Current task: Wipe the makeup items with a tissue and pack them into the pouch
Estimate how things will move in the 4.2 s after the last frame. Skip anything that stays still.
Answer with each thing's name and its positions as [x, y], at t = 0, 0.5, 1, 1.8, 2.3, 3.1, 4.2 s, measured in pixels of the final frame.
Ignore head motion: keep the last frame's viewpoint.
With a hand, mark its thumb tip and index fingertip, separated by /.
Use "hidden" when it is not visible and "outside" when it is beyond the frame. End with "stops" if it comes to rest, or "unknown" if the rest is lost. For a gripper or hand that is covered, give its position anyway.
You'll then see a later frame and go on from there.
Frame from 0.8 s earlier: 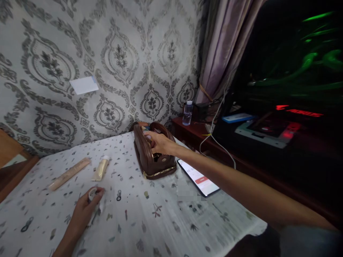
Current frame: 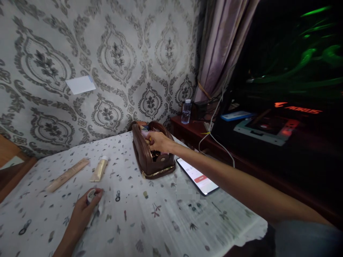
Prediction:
white tissue: [95, 202] [95, 202] [95, 201] [92, 196] hidden hidden [90, 209]
cream tube with white cap: [100, 169] [100, 169] [100, 169] [100, 169] [102, 164] [100, 199] [101, 203]
left hand: [103, 190]/[101, 193] [103, 191]/[102, 193] [103, 191]/[102, 193] [97, 185]/[98, 188] [106, 167]/[101, 167] [107, 204]/[112, 191] [90, 197]/[93, 198]
right hand: [150, 148]/[147, 144] [152, 148]/[148, 142] [155, 145]/[148, 143] [146, 143]/[148, 146] [122, 186]/[119, 187] [111, 203]/[112, 200] [107, 209]/[108, 201]

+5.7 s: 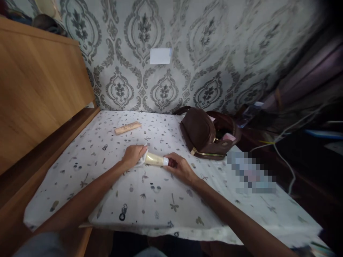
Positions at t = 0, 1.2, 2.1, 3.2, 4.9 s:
white tissue: [143, 158] hidden [139, 159] [146, 153] [170, 172]
cream tube with white cap: [156, 160] [156, 160] [156, 163] [156, 157] [176, 147]
left hand: [147, 147]/[141, 156] [140, 155]/[141, 154] [140, 140]/[138, 152] [142, 140]/[148, 142] [173, 151]/[168, 156]
right hand: [164, 166]/[163, 159] [165, 166]/[162, 158] [168, 165]/[164, 165] [166, 171]/[160, 165] [171, 161]/[172, 151]

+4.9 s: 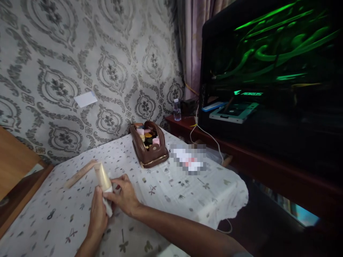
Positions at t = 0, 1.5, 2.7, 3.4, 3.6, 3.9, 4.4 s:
cream tube with white cap: [104, 178] hidden [150, 134] [145, 138] stops
left hand: [101, 184]/[108, 188] [139, 145]/[142, 141] [140, 144]/[143, 139] [139, 147]/[139, 138] [140, 147]/[138, 138] [140, 148]/[137, 139] [132, 159]/[130, 151]

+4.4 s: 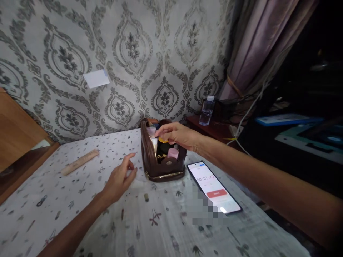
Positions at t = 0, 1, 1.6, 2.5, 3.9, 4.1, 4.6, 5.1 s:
white tissue: hidden [83, 196] [52, 217] [80, 195] [76, 189] [82, 188] [88, 201] [61, 190]
long peach cosmetic tube: [80, 162] [88, 178] [95, 221] [101, 208] [94, 205] [95, 205] [97, 206] [83, 211]
left hand: [134, 168]/[134, 156] [81, 186]/[79, 186] [53, 214]/[62, 199] [81, 190]/[84, 202] [75, 186]/[79, 195] [78, 188]/[82, 189] [86, 204]/[91, 202] [54, 187]/[53, 201]
right hand: [160, 140]/[156, 138] [97, 198]/[96, 191] [91, 238]/[104, 214] [104, 223]/[106, 208] [100, 218]/[98, 206] [98, 217]/[98, 205] [94, 216]/[98, 209] [89, 214]/[99, 210]

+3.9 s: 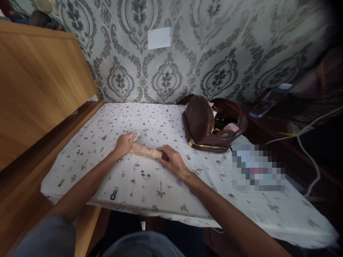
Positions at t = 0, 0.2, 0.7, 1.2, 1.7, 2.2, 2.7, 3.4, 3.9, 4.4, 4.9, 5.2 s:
white tissue: [135, 136] [140, 137] [147, 146] [134, 132] [159, 151] [140, 139] [171, 152] [156, 144] [163, 136] [171, 143] [176, 127] [171, 148]
long peach cosmetic tube: [146, 151] [148, 152] [151, 152] [146, 151] [150, 154] [149, 152] [156, 151] [165, 149] [158, 141] [165, 152] [170, 159] [181, 145]
left hand: [136, 134]/[134, 142] [139, 135]/[138, 138] [148, 147]/[147, 148] [131, 128]/[128, 137] [159, 160]/[155, 148] [140, 138]/[135, 144] [168, 154]/[168, 142] [153, 145]/[153, 140] [169, 136]/[164, 133] [169, 127]/[164, 126] [174, 135]/[178, 126] [175, 151]/[177, 141]
right hand: [158, 159]/[156, 151] [158, 158]/[156, 151] [158, 155]/[158, 153] [159, 152]/[160, 153] [163, 149]/[166, 157] [160, 153]/[160, 151] [167, 147]/[169, 152] [171, 143]/[169, 150] [167, 152]/[164, 143] [164, 158]/[159, 160] [171, 153]/[165, 150] [181, 147]/[178, 137]

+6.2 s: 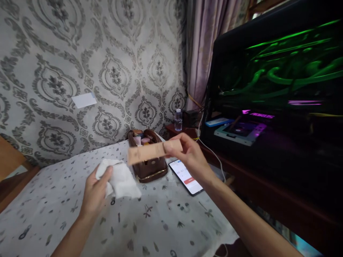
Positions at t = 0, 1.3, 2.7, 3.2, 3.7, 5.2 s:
white tissue: [120, 179] [118, 197] [104, 197] [104, 197] [104, 197] hidden
long peach cosmetic tube: [154, 151] [146, 141] [148, 146] stops
left hand: [114, 167]/[113, 162] [120, 185]/[118, 190] [104, 170]/[98, 167] [135, 127]/[137, 134] [139, 128]/[136, 130] [142, 134]/[146, 129]
right hand: [164, 148]/[169, 144] [146, 145]/[147, 144] [153, 131]/[152, 133] [147, 122]/[144, 131] [142, 123]/[141, 129] [146, 138]/[144, 132]

